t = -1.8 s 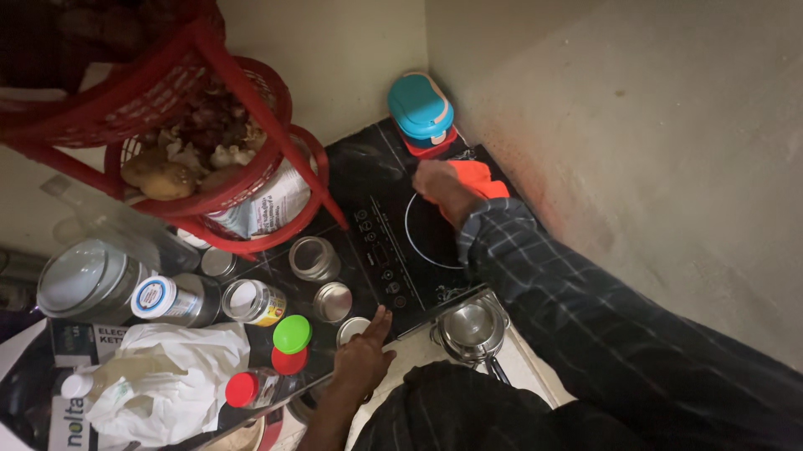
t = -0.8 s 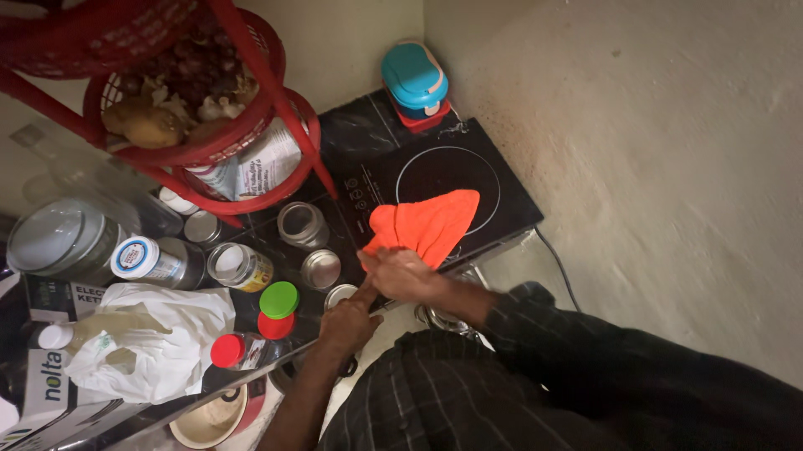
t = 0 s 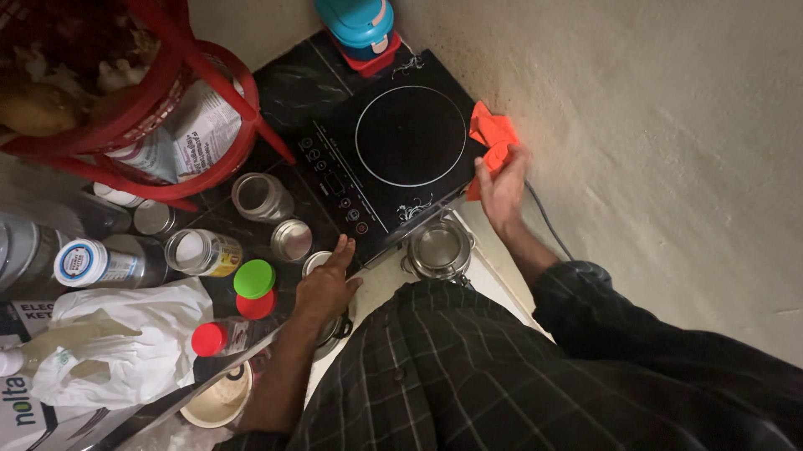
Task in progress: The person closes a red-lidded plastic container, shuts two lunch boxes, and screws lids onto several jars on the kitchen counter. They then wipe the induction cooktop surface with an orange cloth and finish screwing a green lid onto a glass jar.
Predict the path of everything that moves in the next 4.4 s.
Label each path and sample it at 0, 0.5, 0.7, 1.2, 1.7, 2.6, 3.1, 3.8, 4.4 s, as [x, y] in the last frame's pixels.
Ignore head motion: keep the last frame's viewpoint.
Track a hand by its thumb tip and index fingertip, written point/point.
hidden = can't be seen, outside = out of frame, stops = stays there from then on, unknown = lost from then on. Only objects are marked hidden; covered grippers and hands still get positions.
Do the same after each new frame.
orange cloth: [491, 142] [428, 209] [424, 205] [498, 139] [487, 142] [378, 243] [366, 198] [373, 186] [381, 178]
left hand: [360, 283]/[351, 239] [366, 270]/[357, 230] [364, 272]/[355, 230] [362, 276]/[354, 231] [361, 281]/[351, 236] [345, 287]/[333, 262] [309, 306]/[305, 305] [283, 289]/[275, 287] [276, 272]/[222, 269]
right hand: [484, 162]/[512, 147] [408, 222]/[422, 209] [429, 197]/[439, 184] [488, 185]/[496, 139] [483, 193]/[473, 145] [391, 236]/[364, 215] [382, 206]/[368, 181] [390, 219]/[383, 189] [392, 220]/[386, 191]

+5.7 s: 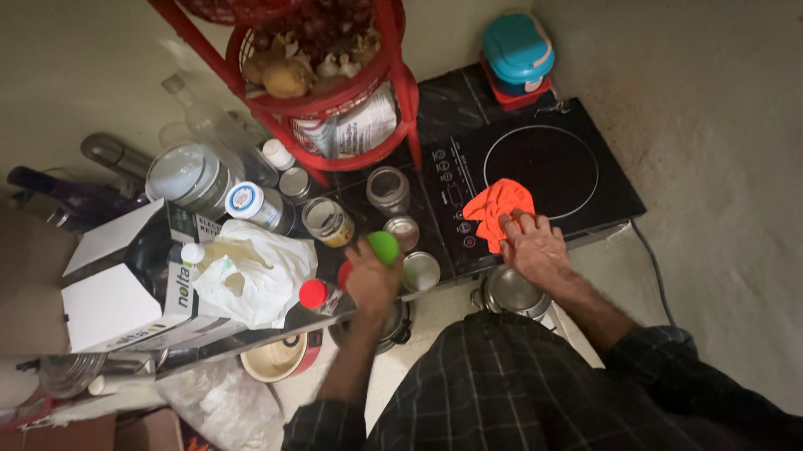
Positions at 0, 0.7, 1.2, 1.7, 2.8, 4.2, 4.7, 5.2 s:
green lid: [383, 247] [457, 241] [488, 220] [511, 225] [456, 235] [472, 257] [461, 261] [464, 261]
clear glass jar: [388, 190] [388, 190] [388, 190] [390, 193] [414, 235] [425, 264] [442, 275] [446, 276]
left hand: [403, 254]/[362, 237] [472, 267]/[445, 206] [400, 191]/[383, 183] [383, 191]/[364, 204] [401, 234]/[390, 240] [443, 299]/[395, 239] [460, 312]/[423, 244] [464, 313]/[428, 242]
right hand: [503, 244]/[504, 215] [482, 228]/[469, 217] [511, 217]/[499, 206] [523, 207]/[495, 205] [451, 255]/[435, 227] [454, 271]/[449, 247] [449, 283]/[443, 238] [450, 282]/[445, 237]

